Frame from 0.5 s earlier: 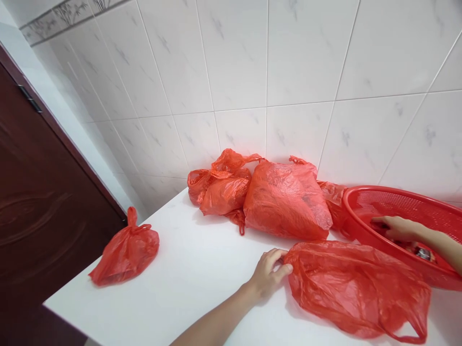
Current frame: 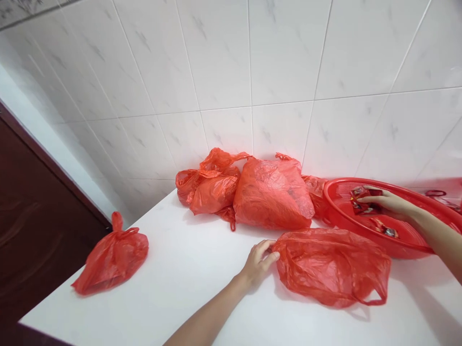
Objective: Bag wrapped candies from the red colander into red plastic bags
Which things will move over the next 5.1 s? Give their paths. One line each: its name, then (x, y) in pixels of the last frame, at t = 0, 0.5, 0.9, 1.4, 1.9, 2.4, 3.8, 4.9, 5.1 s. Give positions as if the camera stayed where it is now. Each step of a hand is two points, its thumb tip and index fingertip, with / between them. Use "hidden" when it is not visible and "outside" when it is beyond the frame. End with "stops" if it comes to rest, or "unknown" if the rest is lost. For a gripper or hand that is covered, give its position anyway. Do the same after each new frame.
red plastic bag: (331, 267) (332, 267) (325, 269) (320, 266) (324, 271) (324, 271) (321, 261) stops
handful of wrapped candies: (364, 200) (342, 233) (318, 268) (312, 262) (309, 258) (313, 252) (310, 262) stops
left hand: (278, 252)/(283, 248) (290, 273)/(278, 231) (276, 255)/(283, 238) (272, 252)/(279, 240) (298, 271)/(309, 267) (310, 257)/(309, 247) (280, 262)/(291, 253) (282, 267)/(298, 252) (283, 262)/(298, 253)

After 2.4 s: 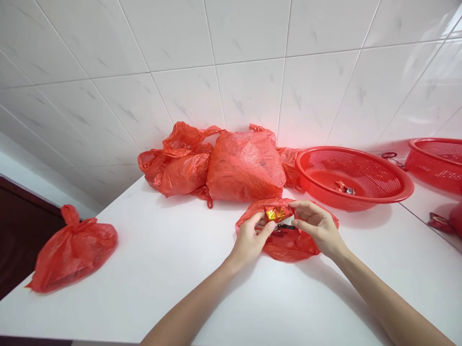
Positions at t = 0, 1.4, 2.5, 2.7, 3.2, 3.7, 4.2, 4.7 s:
red plastic bag: (287, 234) (289, 224) (288, 226) (288, 226) (286, 223) (289, 214) (298, 210) (291, 240)
left hand: (277, 222)/(277, 214) (252, 230)/(263, 221) (254, 234)/(269, 220) (254, 230)/(268, 220) (242, 223)/(258, 211) (242, 202)/(241, 186) (242, 177)/(245, 156) (304, 164)/(303, 167)
right hand: (292, 219)/(289, 206) (293, 221)/(285, 202) (293, 217)/(290, 213) (293, 215)/(289, 212) (319, 218)/(303, 216) (339, 183)/(339, 185) (360, 178)/(358, 177) (311, 189)/(309, 174)

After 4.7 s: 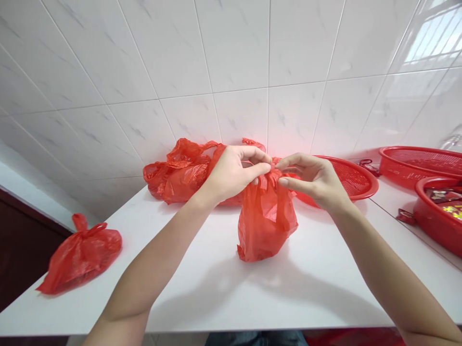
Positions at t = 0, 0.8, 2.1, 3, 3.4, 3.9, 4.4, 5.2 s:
red plastic bag: (266, 219) (267, 219) (269, 224) (273, 223) (273, 220) (261, 216) (262, 218) (176, 208)
left hand: (273, 166)/(274, 169) (271, 169)/(272, 177) (268, 176)/(268, 169) (266, 181)/(278, 191) (271, 183)/(273, 188) (243, 187)/(239, 193) (254, 177)/(256, 184) (166, 183)/(165, 189)
right hand: (278, 183)/(278, 174) (286, 196)/(277, 178) (263, 182)/(276, 201) (263, 191)/(265, 203) (270, 191)/(268, 193) (284, 210)/(280, 218) (274, 190)/(272, 196) (288, 180)/(282, 178)

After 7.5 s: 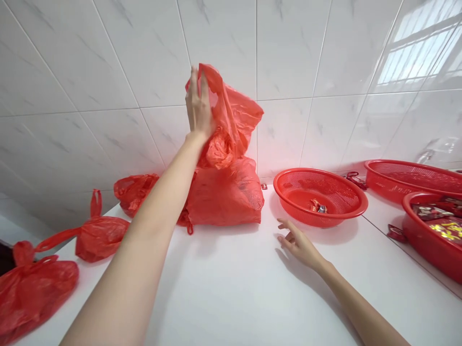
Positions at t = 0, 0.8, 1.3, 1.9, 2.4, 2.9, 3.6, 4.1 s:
red plastic bag: (220, 149) (214, 168) (245, 192) (194, 189) (178, 267) (205, 200) (223, 226) (244, 221)
puffy red plastic bag: (232, 111) (223, 142) (231, 160) (215, 157) (197, 184) (170, 152) (170, 158) (170, 158)
left hand: (224, 100)/(207, 71) (230, 157)/(229, 163) (236, 192)/(236, 193) unknown
right hand: (278, 235)/(276, 222) (276, 238)/(269, 230) (267, 236)/(269, 212) (227, 182)/(227, 171) (216, 163)/(216, 163) (217, 158)/(217, 147) (249, 205)/(252, 211) (267, 204)/(267, 212)

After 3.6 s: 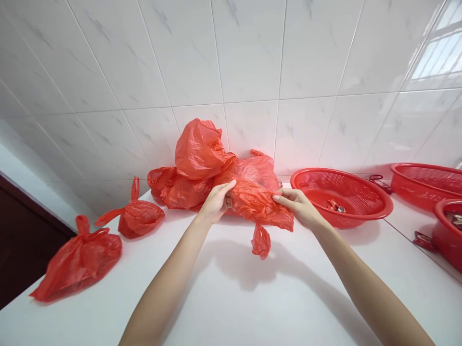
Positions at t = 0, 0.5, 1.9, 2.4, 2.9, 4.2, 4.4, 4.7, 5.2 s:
red plastic bag: (260, 207) (272, 207) (282, 226) (284, 242) (266, 225) (252, 223) (253, 225) (253, 227) (269, 220)
left hand: (241, 180)/(235, 193) (265, 211)/(251, 186) (245, 217)/(248, 213) (256, 230)/(265, 209) (247, 208)/(247, 207) (230, 210)/(235, 205) (236, 214)/(242, 205) (240, 214)/(243, 197) (241, 218)/(248, 197)
right hand: (272, 197)/(273, 203) (288, 197)/(287, 206) (307, 217)/(314, 217) (302, 218)/(301, 208) (304, 212)/(300, 203) (279, 237)/(270, 218) (274, 247)/(276, 205) (277, 236)/(268, 223) (301, 229)/(297, 220)

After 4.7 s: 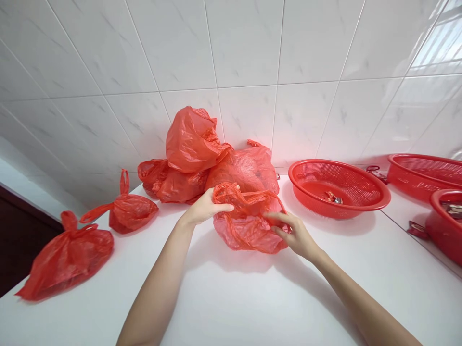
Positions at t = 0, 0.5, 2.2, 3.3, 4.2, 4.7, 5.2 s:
few wrapped candies: (334, 198) (334, 198) hidden (321, 204) (321, 210) (349, 194) (291, 205)
red plastic bag: (250, 220) (266, 212) (290, 253) (293, 263) (293, 260) (297, 256) (285, 232)
red plastic colander: (339, 187) (339, 187) (339, 187) (332, 189) (328, 198) (347, 190) (351, 189)
left hand: (236, 208)/(239, 190) (237, 212)/(244, 190) (241, 241)/(256, 240) (245, 242)/(257, 241) (245, 241)/(258, 240) (248, 234)/(261, 231) (246, 231)/(261, 223)
right hand: (274, 229)/(265, 216) (298, 221)/(294, 212) (331, 212)/(326, 208) (305, 211)/(306, 211) (321, 228)/(313, 214) (337, 207)/(350, 199) (288, 217)/(285, 214)

